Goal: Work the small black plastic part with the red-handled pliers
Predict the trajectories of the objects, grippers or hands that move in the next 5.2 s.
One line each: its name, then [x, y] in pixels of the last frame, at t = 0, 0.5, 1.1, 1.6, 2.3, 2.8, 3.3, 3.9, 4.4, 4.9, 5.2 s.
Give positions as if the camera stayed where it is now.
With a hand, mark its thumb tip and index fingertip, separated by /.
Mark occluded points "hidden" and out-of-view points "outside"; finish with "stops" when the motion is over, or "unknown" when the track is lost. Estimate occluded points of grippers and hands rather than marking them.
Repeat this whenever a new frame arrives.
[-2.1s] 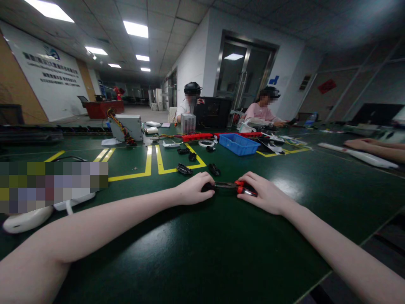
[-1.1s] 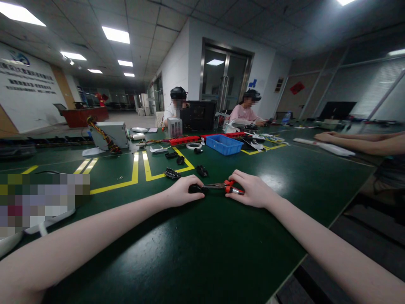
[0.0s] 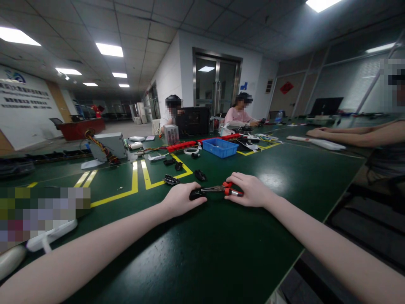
left hand: [206, 199]/[202, 191] [206, 202]/[199, 197] [206, 203]/[200, 196] [207, 202]/[202, 198] [207, 200]/[203, 198] [206, 201]/[204, 192] [207, 199]/[205, 195] [208, 202]/[207, 197] [208, 201]/[207, 196] [208, 202]/[212, 197] [207, 199]/[212, 194]
right hand: [227, 196]/[227, 185] [227, 197]/[226, 185] [231, 192]/[227, 184] [232, 192]/[228, 183] [232, 193]/[228, 184] [233, 194]/[229, 185] [232, 193]/[228, 184] [231, 194]/[226, 184] [230, 192]/[225, 184] [233, 190]/[226, 184] [233, 186]/[223, 180]

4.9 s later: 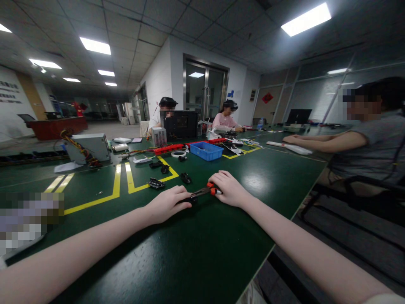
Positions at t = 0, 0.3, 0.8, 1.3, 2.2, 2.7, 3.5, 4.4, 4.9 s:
red-handled needle-nose pliers: [209, 188] [207, 186] [205, 180] [205, 184] [203, 185] [203, 186] stops
right hand: [215, 191]/[209, 186] [216, 187]/[206, 182] [209, 179]/[202, 175] [210, 184]/[207, 180] [200, 186]/[206, 181] [201, 185]/[207, 184] [199, 196]/[206, 185] stops

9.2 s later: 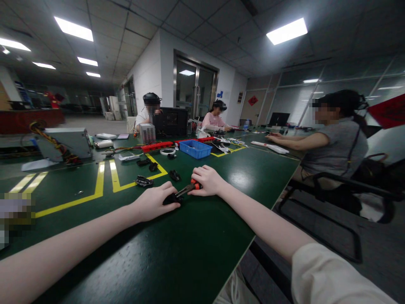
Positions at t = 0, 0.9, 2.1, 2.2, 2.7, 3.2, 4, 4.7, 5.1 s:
left hand: [179, 204]/[177, 198] [179, 202]/[176, 198] [179, 198]/[176, 198] [179, 198]/[177, 197] [179, 199]/[177, 196] [179, 202]/[178, 195] [177, 200]/[178, 191] [177, 194]/[177, 193] [177, 194]/[178, 190]

